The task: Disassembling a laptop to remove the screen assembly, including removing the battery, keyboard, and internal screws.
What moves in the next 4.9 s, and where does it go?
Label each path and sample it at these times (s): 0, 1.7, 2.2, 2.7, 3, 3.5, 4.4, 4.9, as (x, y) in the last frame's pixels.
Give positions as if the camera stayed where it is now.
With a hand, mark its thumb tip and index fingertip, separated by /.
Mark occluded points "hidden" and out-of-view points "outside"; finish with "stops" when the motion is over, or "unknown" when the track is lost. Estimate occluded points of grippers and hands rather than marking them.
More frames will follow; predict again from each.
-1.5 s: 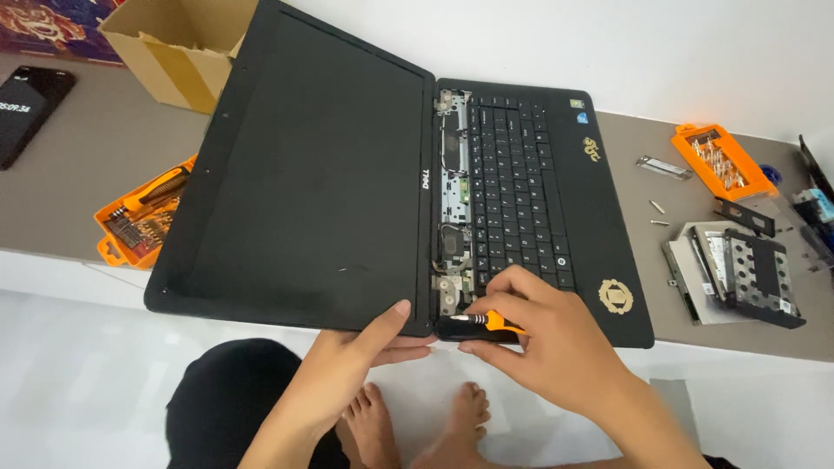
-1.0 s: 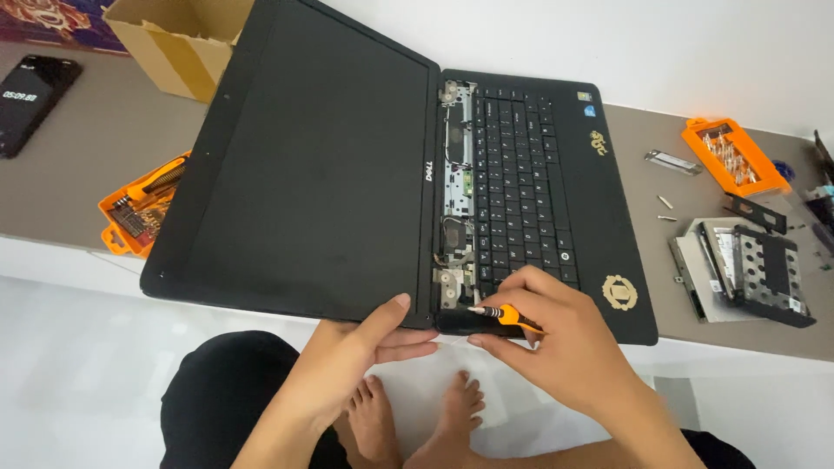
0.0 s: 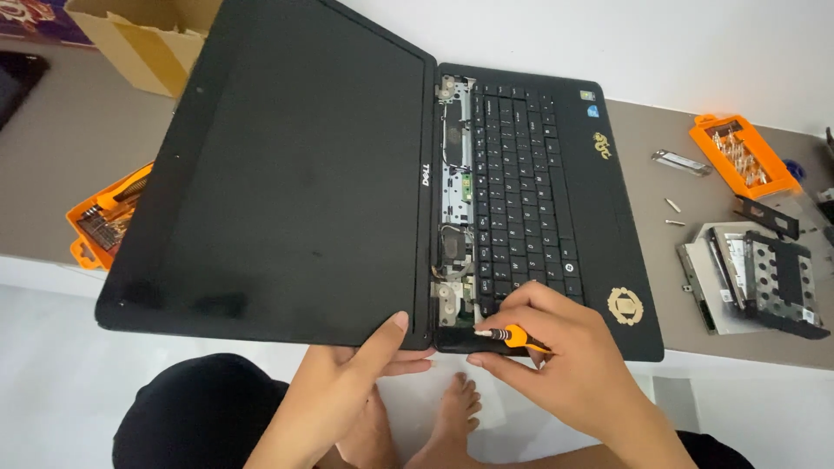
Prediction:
black Dell laptop: (437, 202) hidden hidden (444, 188) (442, 195) (441, 202) (431, 207) (407, 221)

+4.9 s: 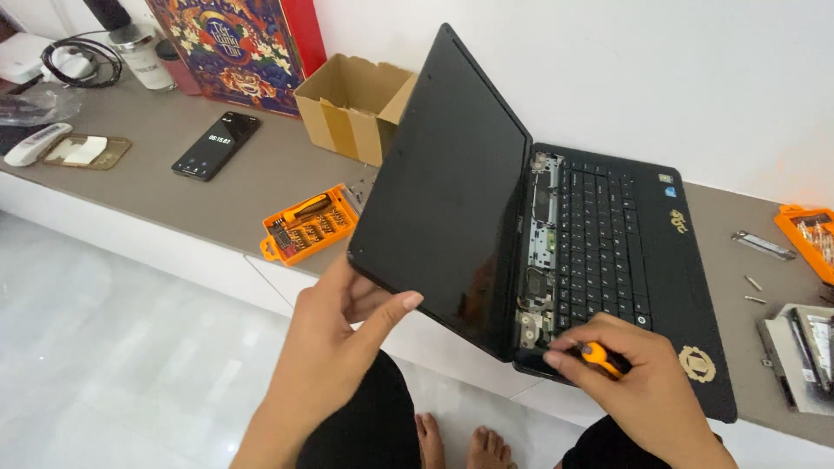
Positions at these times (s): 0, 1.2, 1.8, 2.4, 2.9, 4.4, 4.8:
black Dell laptop: (524, 248) (609, 230) (637, 225) (644, 218) (630, 225) (647, 237) (647, 236)
orange and black screwdriver: (599, 356) (768, 368) (750, 377) (727, 374) (787, 213) outside outside
small silver screwdriver bit: hidden (727, 393) (678, 386) (659, 359) (758, 147) (785, 293) (778, 274)
left hand: (415, 296)/(406, 258) (616, 326)/(643, 188) (658, 312)/(699, 195) (647, 315)/(722, 209) (683, 325)/(687, 211) (660, 331)/(670, 214) (669, 331)/(672, 215)
right hand: (551, 358)/(550, 353) (667, 302)/(676, 241) (701, 311)/(708, 249) (692, 328)/(718, 257) (732, 252)/(714, 211) outside outside

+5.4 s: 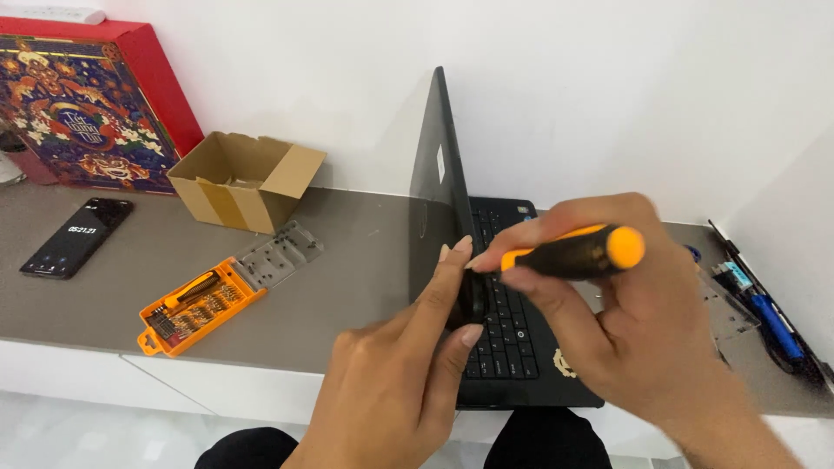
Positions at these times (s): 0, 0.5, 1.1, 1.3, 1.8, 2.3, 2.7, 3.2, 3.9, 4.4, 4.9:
black Dell laptop: (469, 254) (467, 253) (453, 262) (419, 288) (425, 288) (421, 278) (418, 280) (410, 279) (395, 277) stops
orange and black screwdriver: (567, 255) (548, 273) (634, 230) (542, 294) (550, 319) (548, 318) (541, 318) (512, 339) (437, 326) (435, 327) hidden
small silver screwdriver bit: (472, 266) (477, 240) (522, 257) hidden hidden hidden hidden (463, 355) hidden hidden hidden
left hand: (468, 332)/(457, 245) (465, 329)/(444, 242) (438, 327)/(449, 246) (400, 333)/(414, 263) (240, 356)/(236, 302) (213, 378)/(207, 335) (312, 395)/(286, 367) (412, 365)/(422, 408) (419, 351)/(440, 393) (416, 360)/(436, 399) (415, 357)/(435, 396)
right hand: (516, 266)/(528, 238) (511, 261)/(530, 251) (611, 228)/(611, 215) (524, 299)/(521, 304) (538, 318)/(534, 323) (535, 317)/(531, 322) (527, 321)/(524, 318) (490, 353)/(493, 345) (420, 324)/(431, 326) (430, 326)/(442, 330) (406, 321)/(419, 327)

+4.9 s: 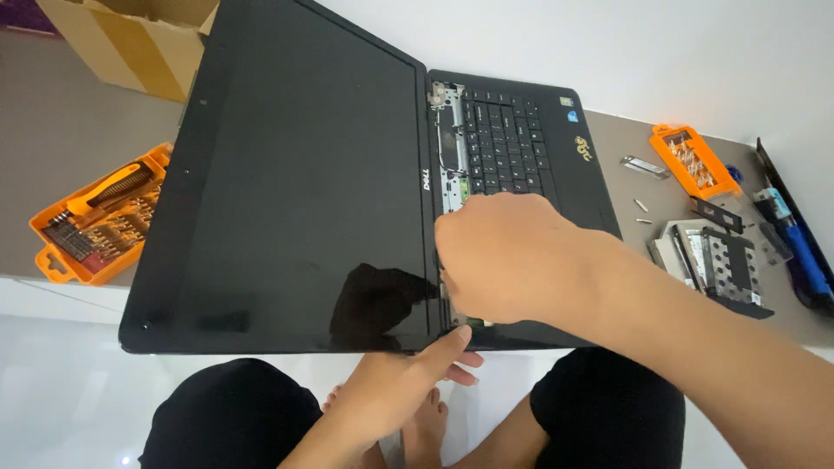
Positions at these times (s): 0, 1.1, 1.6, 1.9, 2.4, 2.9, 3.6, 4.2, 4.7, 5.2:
orange and black screwdriver: hidden hidden (465, 275) (464, 274) (461, 272) (598, 240) (703, 220) (725, 206) (707, 204) (750, 208)
small silver screwdriver bit: hidden hidden hidden hidden hidden (581, 210) (742, 137) (754, 129) (764, 122) (812, 121)
left hand: (465, 313)/(485, 358) (451, 328)/(473, 377) (455, 325)/(474, 373) (455, 327)/(474, 375) (456, 331)/(471, 379) outside/(540, 445) (788, 154)/(784, 141) (808, 115)/(807, 123) (798, 85)/(807, 130) outside
right hand: (453, 264)/(473, 273) (451, 287)/(493, 304) (460, 289)/(470, 299) (467, 287)/(495, 290) (498, 261)/(486, 286) (579, 254)/(585, 242) (733, 187)/(656, 155) (757, 174)/(696, 161) (746, 179)/(692, 109) (794, 171)/(712, 217)

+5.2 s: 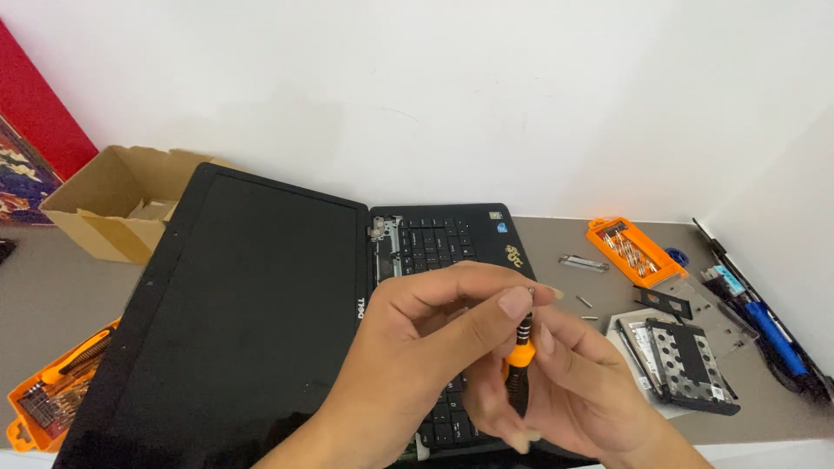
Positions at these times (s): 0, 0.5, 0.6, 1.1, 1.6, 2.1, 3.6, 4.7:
orange and black screwdriver: (520, 362) (540, 368) (544, 370) (547, 365) (523, 337) (528, 347) (749, 308) (766, 314)
small silver screwdriver bit: (530, 294) (542, 309) (544, 310) (524, 320) (507, 327) (494, 333) hidden hidden
left hand: (516, 292)/(540, 300) (538, 318)/(550, 309) (547, 327)/(555, 314) (548, 319)/(549, 312) (525, 289)/(526, 287) (501, 329)/(503, 340) (576, 292)/(590, 287) (603, 288)/(608, 287)
right hand: (538, 330)/(500, 369) (544, 337)/(525, 389) (548, 338)/(529, 389) (538, 320)/(519, 357) (510, 297)/(498, 342) (517, 344)/(504, 348) (755, 313)/(733, 305) (772, 319)/(746, 312)

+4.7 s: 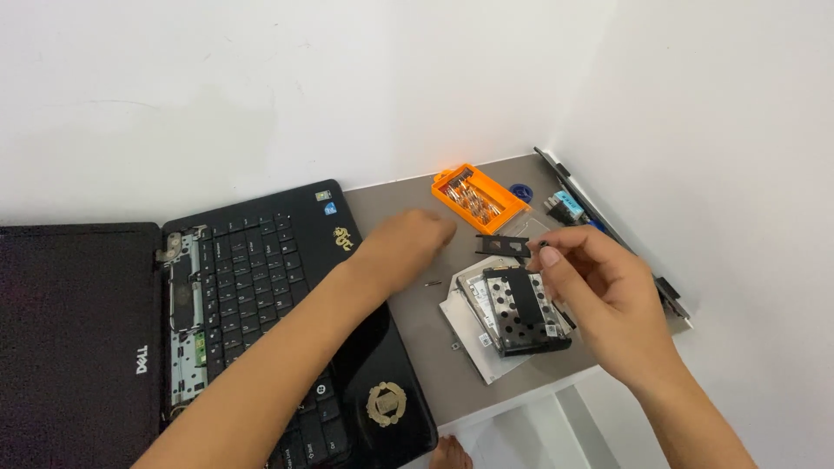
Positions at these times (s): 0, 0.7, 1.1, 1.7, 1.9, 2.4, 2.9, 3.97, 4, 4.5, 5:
orange and black screwdriver: (549, 250) (587, 257) (590, 259) (588, 254) (585, 252) (572, 228) (437, 274) stops
left hand: (432, 251)/(438, 248) (433, 243)/(437, 244) (458, 184)/(456, 177) (430, 181)/(436, 181) (435, 173)/(438, 169) (414, 180)/(413, 184) (271, 328)/(278, 311) (49, 452)/(27, 378) (51, 451)/(29, 379) (85, 446)/(74, 377) outside/(137, 400)
right hand: (551, 255)/(532, 253) (565, 252)/(568, 237) (564, 252)/(568, 238) (564, 249)/(558, 239) (564, 244)/(560, 235) (555, 234)/(558, 217) (440, 262)/(442, 234) (425, 236)/(431, 228) (425, 235)/(430, 229) (431, 239)/(441, 236) (430, 247)/(442, 252)

